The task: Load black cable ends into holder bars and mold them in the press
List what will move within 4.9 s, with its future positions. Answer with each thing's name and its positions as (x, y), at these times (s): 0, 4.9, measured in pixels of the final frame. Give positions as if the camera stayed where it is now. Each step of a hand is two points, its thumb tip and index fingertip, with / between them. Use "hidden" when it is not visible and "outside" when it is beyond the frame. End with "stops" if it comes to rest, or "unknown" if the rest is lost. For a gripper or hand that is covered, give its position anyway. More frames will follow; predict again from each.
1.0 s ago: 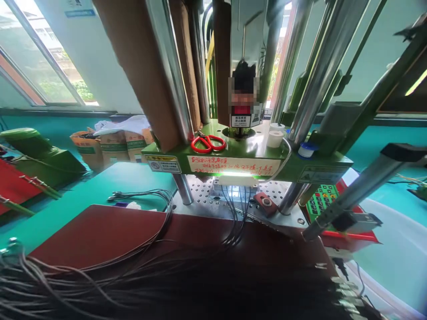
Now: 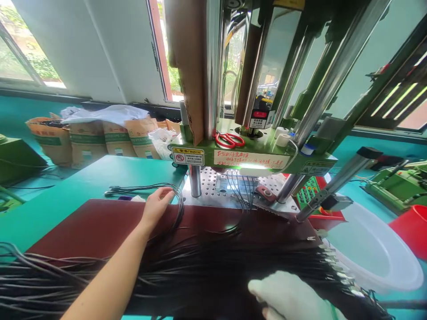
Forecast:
left hand: (175, 192)/(174, 191) outside/(255, 309)

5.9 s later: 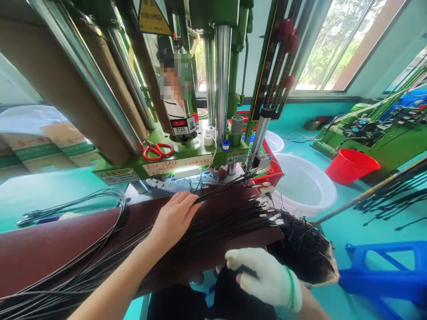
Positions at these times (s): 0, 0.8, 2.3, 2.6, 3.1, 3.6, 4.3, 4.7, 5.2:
metal holder bar: hidden hidden hidden hidden hidden (221, 178) (241, 207) (234, 205) (240, 209)
bunch of black cables with metal plugs: (200, 200) (235, 246) (253, 213) (252, 224) (238, 234) (199, 245) (221, 237) (225, 237) (214, 229)
left hand: (198, 204)/(199, 203) (241, 278)/(240, 268) (257, 208)/(254, 215) (256, 225)/(256, 237) (248, 229)/(249, 236) (207, 226)/(209, 233) (236, 227)/(231, 236) (239, 230)/(235, 239) (225, 217)/(224, 222)
right hand: (246, 281)/(227, 263) (238, 220)/(221, 216) (272, 192)/(271, 192) (277, 192)/(267, 179) (236, 217)/(220, 212) (225, 187)/(221, 181) (246, 215)/(239, 215) (243, 217)/(235, 217) (244, 216)/(240, 205)

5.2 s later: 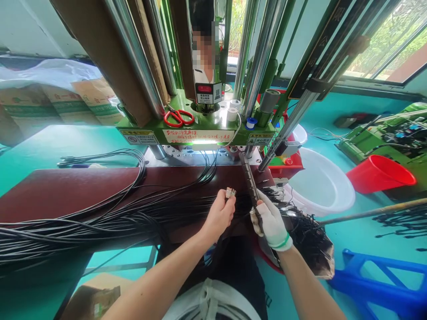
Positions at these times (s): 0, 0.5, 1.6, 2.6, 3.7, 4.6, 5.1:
metal holder bar: (254, 194) (243, 186) (246, 188) (241, 193) stops
left hand: (239, 197)/(236, 202) (246, 204)/(241, 209) (237, 191)/(237, 198) (234, 194)/(230, 198) (232, 186)/(227, 194) (224, 185)/(218, 198) (228, 178)/(221, 189)
right hand: (258, 201)/(254, 190) (253, 203)/(249, 190) (255, 203)/(251, 191) (252, 205)/(245, 194) (253, 206)/(247, 194) (252, 207)/(246, 196) (249, 204)/(243, 192)

